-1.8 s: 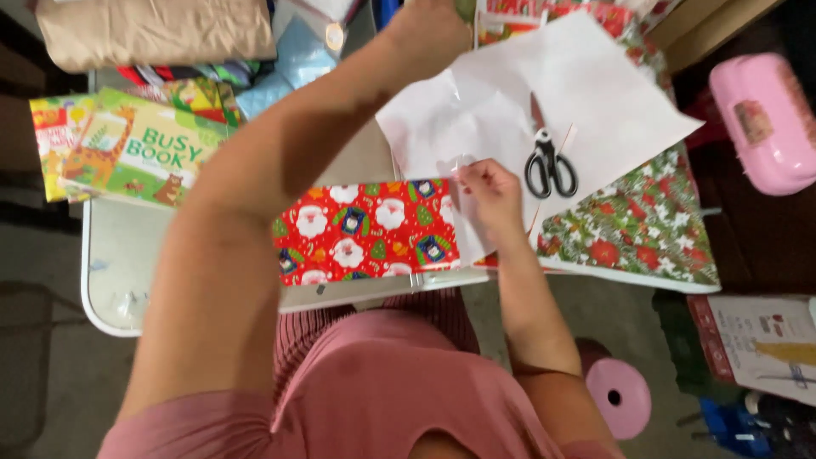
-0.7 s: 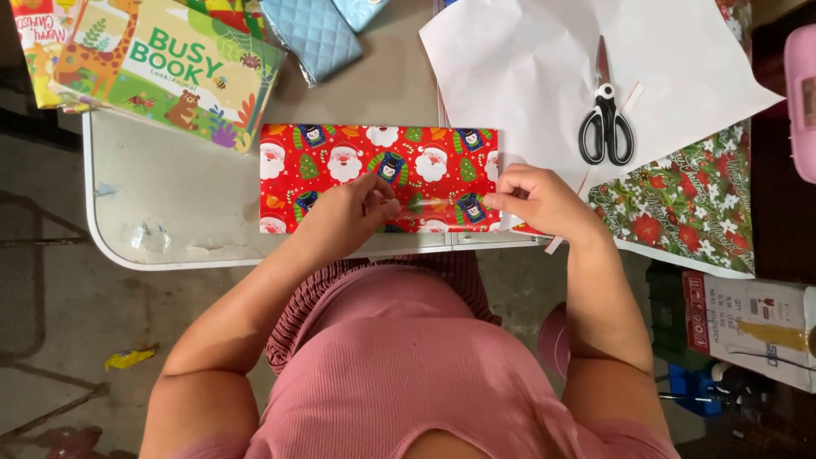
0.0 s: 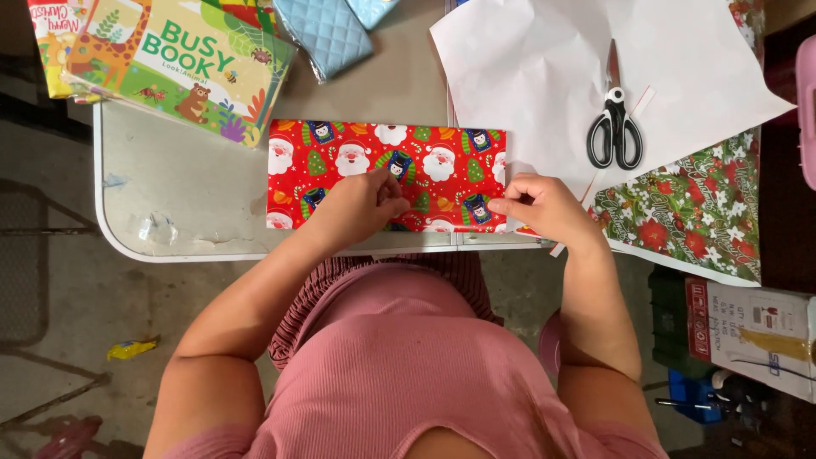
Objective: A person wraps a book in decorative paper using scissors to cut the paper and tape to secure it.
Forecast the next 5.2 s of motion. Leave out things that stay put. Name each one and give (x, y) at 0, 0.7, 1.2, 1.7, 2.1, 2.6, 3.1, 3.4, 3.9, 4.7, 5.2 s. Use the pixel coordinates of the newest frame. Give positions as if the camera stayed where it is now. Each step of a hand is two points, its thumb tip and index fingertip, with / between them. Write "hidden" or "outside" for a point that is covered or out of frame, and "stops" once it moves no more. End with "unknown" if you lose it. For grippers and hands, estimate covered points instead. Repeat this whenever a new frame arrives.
left hand: (399, 206)/(396, 199) (396, 206)/(390, 195) (394, 205)/(387, 192) (388, 205)/(384, 189) (386, 204)/(380, 189) (386, 205)/(378, 188) (383, 204)/(376, 187) (384, 204)/(376, 188) (386, 198)/(379, 188) (337, 192)/(337, 176) (404, 183)/(405, 110)
right hand: (493, 205)/(517, 218) (482, 206)/(506, 217) (478, 204)/(503, 215) (476, 204)/(499, 215) (473, 203)/(496, 214) (470, 201)/(497, 214) (501, 191)/(535, 210) (495, 209)/(518, 205) (398, 267)/(426, 209) (347, 263)/(362, 200) (445, 267)/(441, 261)

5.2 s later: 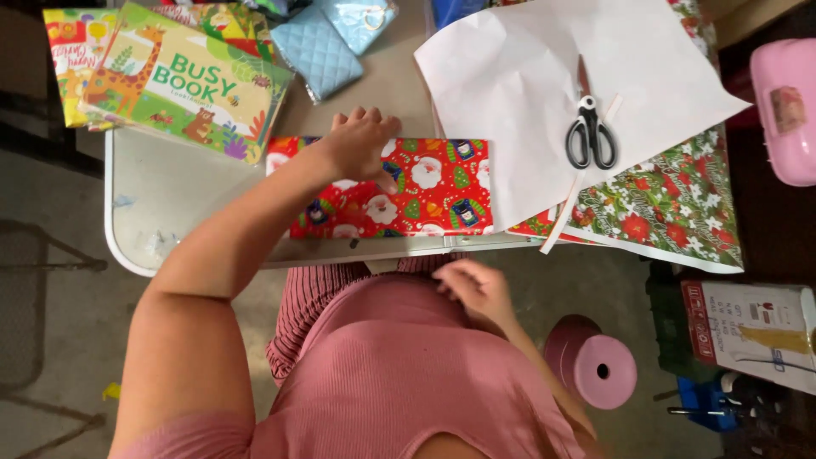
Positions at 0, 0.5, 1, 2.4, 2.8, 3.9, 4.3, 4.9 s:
book wrapped in red Santa paper: (380, 187) (434, 145) (336, 132) (385, 192) (394, 164) (390, 149) stops
left hand: (397, 196)/(394, 129) (393, 145)/(404, 124) (363, 78)/(382, 84) (349, 272)/(372, 244) (358, 250)/(385, 228) (359, 252)/(362, 246) (359, 249)/(359, 246) (368, 254)/(362, 252)
right hand: (440, 272)/(436, 267) (460, 228)/(462, 206) (420, 188)/(458, 116) (432, 244)/(407, 225) (441, 239)/(420, 234) (433, 250)/(429, 241) (433, 248)/(434, 245) (435, 240)/(450, 242)

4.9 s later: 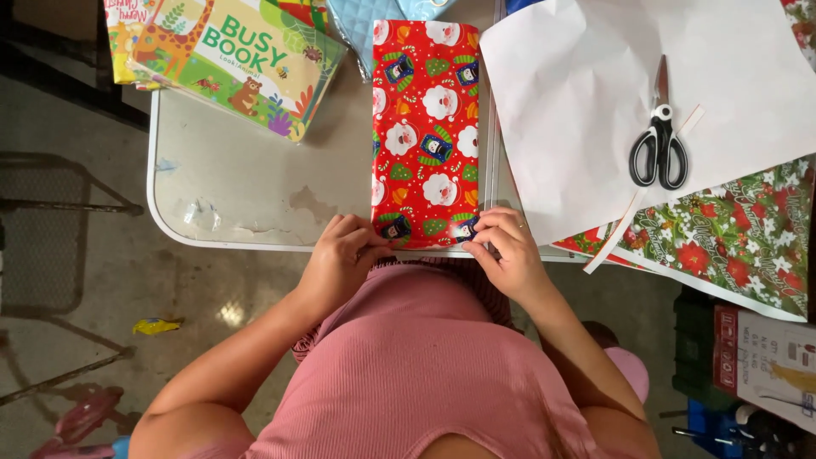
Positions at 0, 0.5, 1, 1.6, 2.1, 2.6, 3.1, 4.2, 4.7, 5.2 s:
left hand: (391, 248)/(386, 244) (387, 242)/(367, 247) (386, 243)/(364, 241) (382, 234)/(365, 234) (406, 254)/(409, 249) (379, 254)/(384, 244) (389, 246)/(388, 243) (391, 221)/(376, 218) (390, 223)/(372, 218) (393, 220)/(371, 208)
right hand: (463, 242)/(478, 246) (462, 240)/(479, 246) (464, 241)/(481, 250) (464, 238)/(480, 248) (461, 237)/(437, 245) (495, 246)/(467, 237) (459, 244)/(456, 236) (460, 224)/(462, 221) stops

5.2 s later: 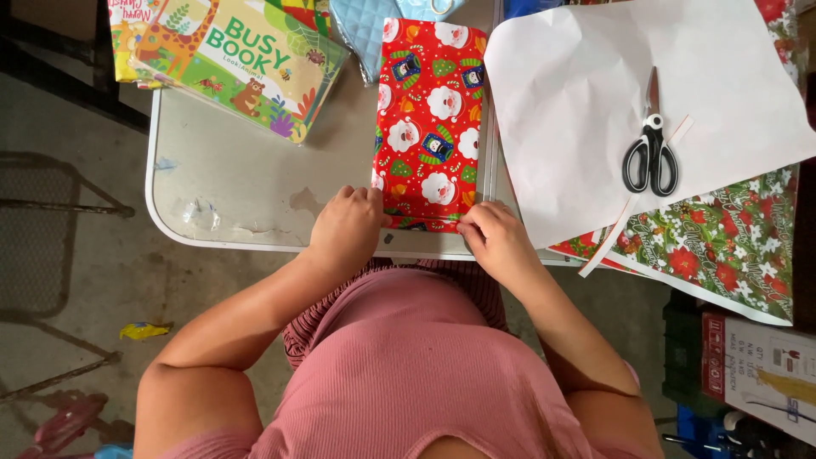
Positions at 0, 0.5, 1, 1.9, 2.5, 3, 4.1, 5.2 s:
strip of clear tape: hidden hidden hidden hidden hidden (512, 71) (433, 226) (425, 222)
left hand: (392, 222)/(371, 210) (412, 256)/(421, 229) (396, 249)/(396, 218) (425, 252)/(440, 228) (418, 249)/(438, 221) (423, 249)/(438, 225) (424, 233)/(420, 226) (404, 218)/(399, 236)
right hand: (458, 224)/(463, 224) (458, 229)/(431, 224) (484, 242)/(466, 222) (483, 211)/(478, 200) outside (529, 52)/(526, 70) (446, 230)/(459, 240) (440, 218)/(463, 223)

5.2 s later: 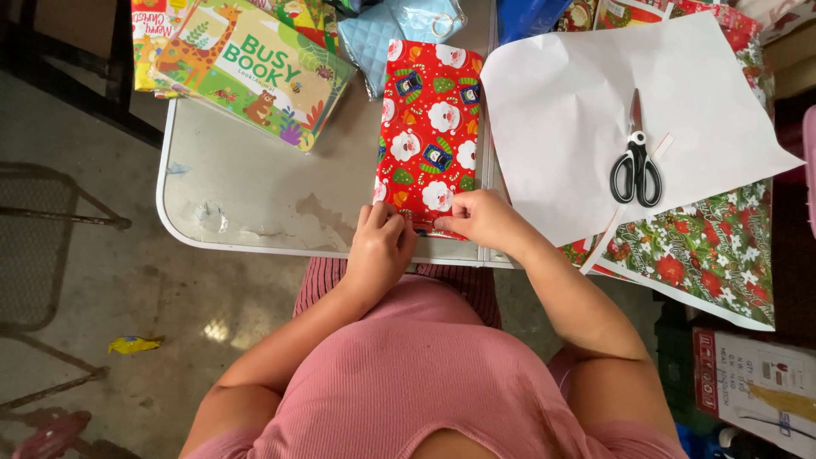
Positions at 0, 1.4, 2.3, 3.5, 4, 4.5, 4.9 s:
book wrapped in red Santa paper: (430, 139) (428, 139) (426, 139) (425, 138) (427, 139) (432, 175) (441, 177)
strip of clear tape: (425, 227) (437, 224) (403, 228) hidden hidden hidden hidden
left hand: (406, 221)/(400, 239) (403, 223)/(400, 241) (391, 235)/(384, 228) (369, 203)/(365, 196) (371, 226)/(368, 194) (387, 263)/(401, 252) (401, 264)/(409, 257)
right hand: (439, 224)/(461, 229) (464, 223)/(481, 222) (405, 221)/(426, 209) (473, 216)/(473, 214) (467, 225)/(472, 224) (496, 251)/(492, 253) (497, 255)/(499, 243)

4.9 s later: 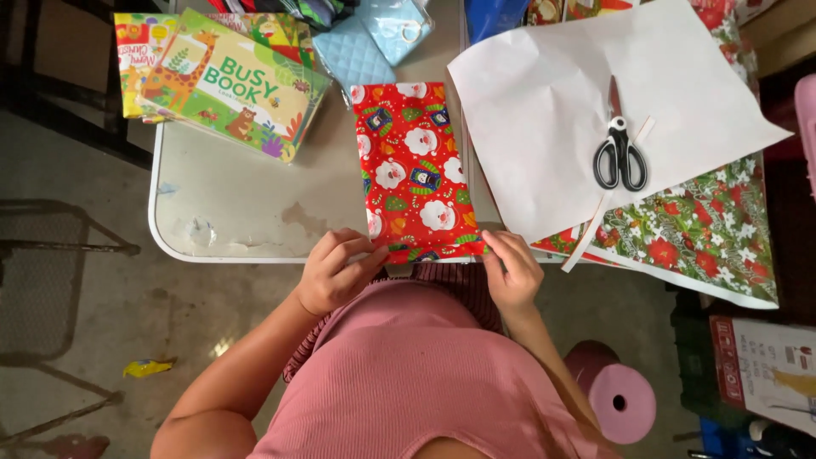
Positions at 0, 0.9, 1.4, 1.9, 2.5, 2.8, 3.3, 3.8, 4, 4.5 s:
book wrapped in red Santa paper: (416, 173) (434, 188) (418, 200) (404, 144) (403, 119) (423, 107) (401, 157) stops
left hand: (381, 260)/(388, 252) (450, 294)/(444, 235) (352, 197)/(370, 160) (365, 184)/(376, 130) (366, 55)/(374, 58) (398, 106)/(397, 107) (372, 240)/(379, 230) (440, 257)/(434, 240) (435, 248)/(429, 245) (396, 245)/(396, 245)
right hand: (479, 246)/(480, 234) (503, 227)/(513, 202) (575, 145)/(537, 122) (454, 161)/(458, 153) (470, 81)/(475, 68) (488, 83)/(492, 100) (440, 239)/(433, 230) (444, 240)/(441, 236) stops

